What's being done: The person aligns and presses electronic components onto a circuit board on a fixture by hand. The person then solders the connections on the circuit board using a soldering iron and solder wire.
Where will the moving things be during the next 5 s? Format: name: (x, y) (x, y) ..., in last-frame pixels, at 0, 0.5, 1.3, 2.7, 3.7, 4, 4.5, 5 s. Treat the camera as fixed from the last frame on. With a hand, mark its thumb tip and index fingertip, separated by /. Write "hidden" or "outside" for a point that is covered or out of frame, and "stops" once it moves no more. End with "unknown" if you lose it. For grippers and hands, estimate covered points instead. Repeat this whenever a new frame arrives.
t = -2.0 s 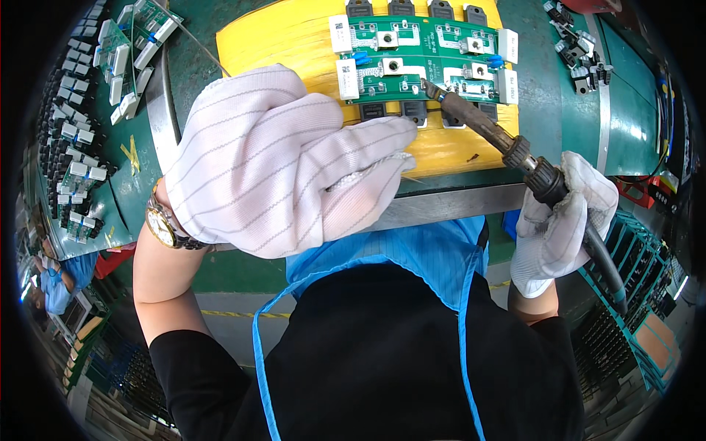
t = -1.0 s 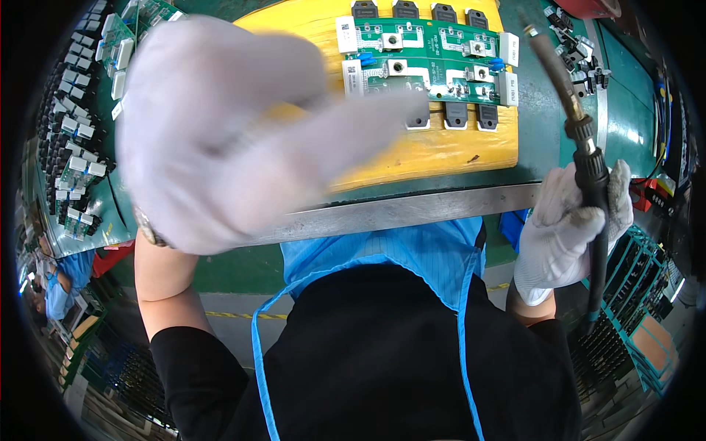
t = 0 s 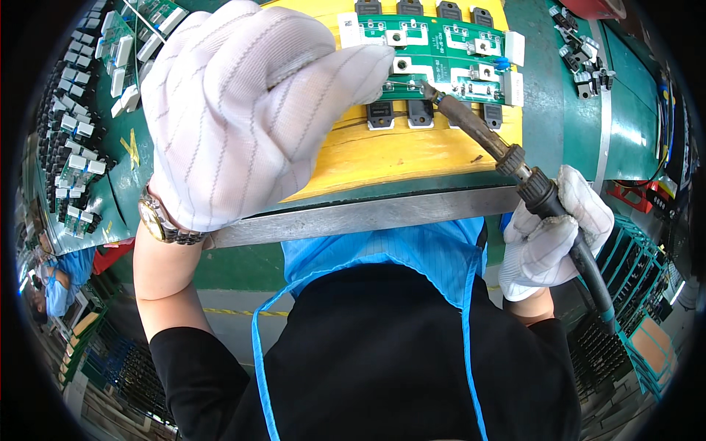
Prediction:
soldering iron: (526, 176) (537, 174) (532, 177) (517, 171) (521, 173) (514, 173) (493, 173) (485, 175)
solder wire: (397, 83) (389, 74) (359, 54) (369, 81) (382, 66) (370, 68) (85, 38) hidden
left hand: (313, 77)/(377, 57) (310, 71)/(360, 47) (287, 51)/(324, 26) (286, 87)/(332, 58) (271, 89)/(293, 53) (268, 80)/(319, 38) (275, 104)/(322, 79) (231, 108)/(215, 61)
right hand: (549, 221)/(542, 176) (557, 221)/(546, 177) (564, 221)/(546, 173) (551, 221)/(534, 176) (539, 227)/(525, 190) (527, 238)/(531, 182) (496, 271)/(518, 169) (521, 246)/(502, 204)

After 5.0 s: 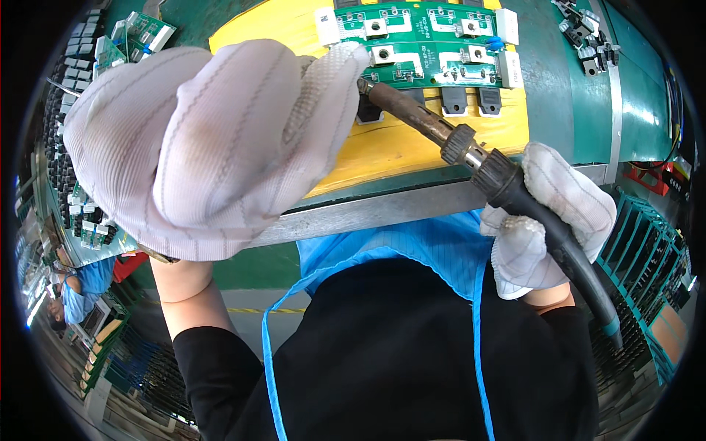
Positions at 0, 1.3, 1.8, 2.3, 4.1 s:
soldering iron: (482, 164) (476, 158) (480, 165) (607, 153) (573, 114)
solder wire: (62, 87) (156, 75) (160, 86) (151, 83) hidden
yellow fixture block: (381, 99) (381, 99) (381, 99) (381, 99) (372, 72)
left hand: (222, 121)/(195, 81) (318, 167)/(346, 148) (319, 166)/(358, 147) (326, 156)/(367, 142) (332, 97)/outside
right hand: (518, 244)/(507, 194) (506, 232)/(502, 156) (499, 240)/(508, 163) (629, 224)/(602, 138) (499, 109)/(558, 65)

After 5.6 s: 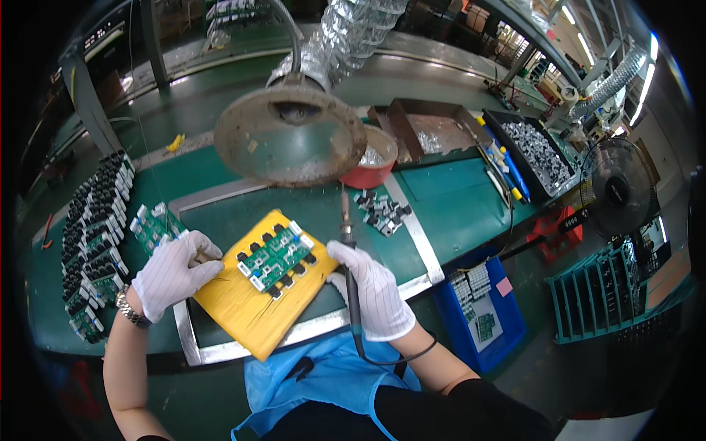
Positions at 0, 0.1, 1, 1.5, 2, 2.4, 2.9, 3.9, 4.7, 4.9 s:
soldering iron: (351, 259) (350, 261) (347, 310) (391, 271) (383, 251) (382, 240) (395, 235) (358, 271) (360, 277) (333, 291)
solder wire: (149, 182) (149, 182) (149, 182) (149, 182) (149, 182) (149, 182) (218, 262) (252, 291) (229, 302) (230, 307)
yellow fixture block: (265, 284) (268, 288) (281, 304) (288, 287) (290, 275) (292, 266) stops
green circuit board: (276, 257) (277, 262) (283, 268) (271, 267) (270, 267) (282, 263) (294, 256) stops
left hand: (216, 268)/(209, 260) (218, 277)/(212, 269) (231, 233)/(248, 212) (198, 280)/(214, 263) (232, 316)/(234, 304) (254, 321)/(247, 309) (209, 259)/(209, 243) (289, 326)/(292, 307) (224, 338)/(222, 323) (234, 352)/(233, 332)
right hand: (336, 280)/(335, 250) (338, 277)/(335, 248) (328, 360)/(326, 327) (361, 301)/(373, 267) (364, 263)/(366, 232) (362, 250)/(365, 223) (377, 247)/(383, 224) (340, 309)/(348, 310) (381, 280)/(378, 267) (346, 299)/(356, 277)

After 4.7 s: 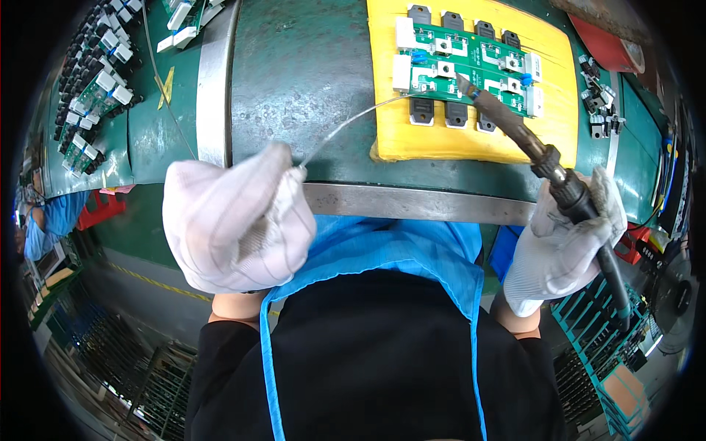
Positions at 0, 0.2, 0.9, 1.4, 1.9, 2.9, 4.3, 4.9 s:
soldering iron: (560, 180) (524, 179) (515, 172) (528, 180) (519, 177) (516, 179) (523, 177) (525, 174)
solder wire: (331, 135) (342, 163) (354, 151) (357, 152) (365, 146) (433, 161) (369, 128) (442, 176)
left hand: (280, 179)/(284, 156) (292, 208)/(305, 178) (299, 206)/(311, 171) (303, 205)/(315, 173) (311, 195)/(329, 167) (391, 195)/(367, 178) (330, 160)/(328, 146) (380, 199)/(380, 179)
right hand: (600, 230)/(583, 184) (553, 226)/(563, 183) (528, 209)/(549, 182) (554, 219)/(546, 194) (529, 218)/(533, 193) (522, 221)/(529, 199) (543, 220)/(556, 186) (546, 212)/(560, 172)

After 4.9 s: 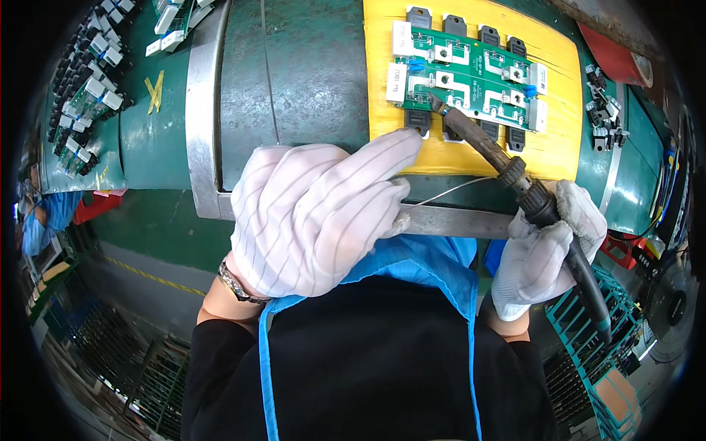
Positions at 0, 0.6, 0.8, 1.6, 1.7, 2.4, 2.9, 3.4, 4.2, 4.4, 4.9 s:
soldering iron: (526, 189) (546, 193) (568, 182) (559, 105) (559, 104) (556, 101) (555, 101) (555, 104) (561, 115) (561, 119) (563, 110)
solder wire: (441, 194) (431, 192) (433, 193) (433, 190) (433, 191) (431, 189) (430, 190) (275, 119) stops
left hand: (376, 208)/(376, 190) (379, 199)/(375, 189) (384, 195)/(384, 185) (380, 189)/(390, 177) (380, 189)/(389, 177) (383, 186)/(393, 171) (382, 181)/(392, 170) (385, 183)/(390, 179) (387, 184)/(387, 182) (388, 183)/(390, 180) (392, 182)/(399, 176)
right hand: (545, 230)/(562, 187) (574, 225)/(578, 191) (588, 215)/(604, 178) (607, 130)/(598, 90) (606, 129)/(597, 89) (636, 145)/(626, 100) (630, 143)/(614, 94) (628, 144)/(604, 88) (623, 168)/(607, 105) (613, 177)/(597, 105) (616, 169)/(617, 110)

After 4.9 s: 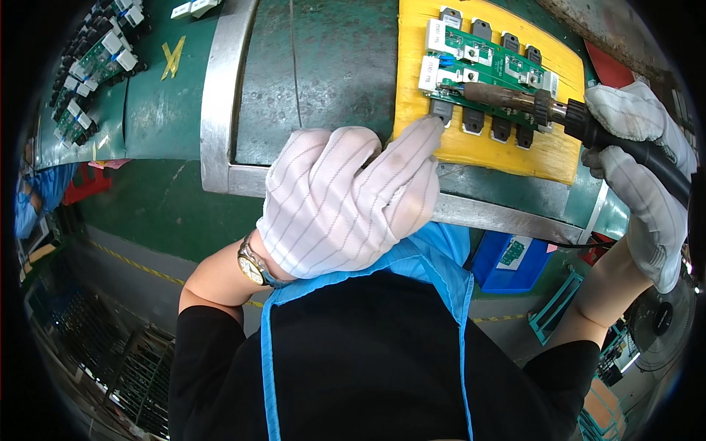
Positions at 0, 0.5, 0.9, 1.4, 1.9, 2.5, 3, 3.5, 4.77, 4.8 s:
soldering iron: (566, 115) (581, 116) (561, 154) (548, 161) (594, 188) (578, 190) (581, 187) (583, 183) (588, 185) (588, 184)
solder wire: (298, 99) (299, 97) (452, 175) (294, 98) (436, 181) (415, 163) (471, 190) (473, 212) (519, 216) (517, 220)
left hand: (402, 171)/(414, 163) (402, 172)/(414, 161) (402, 171)/(406, 166) (397, 167)/(406, 164) (396, 173)/(409, 162) (379, 168)/(387, 139) (419, 189)/(442, 173) (427, 201)/(444, 187) (463, 204)/(489, 194) (462, 211)/(487, 201)
right hand: (612, 169)/(614, 117) (631, 164)/(620, 112) (585, 211)/(592, 173) (559, 215)/(570, 193) (598, 250)/(605, 209) (615, 257)/(608, 191) (617, 246)/(610, 194) (617, 238)/(607, 186) stops

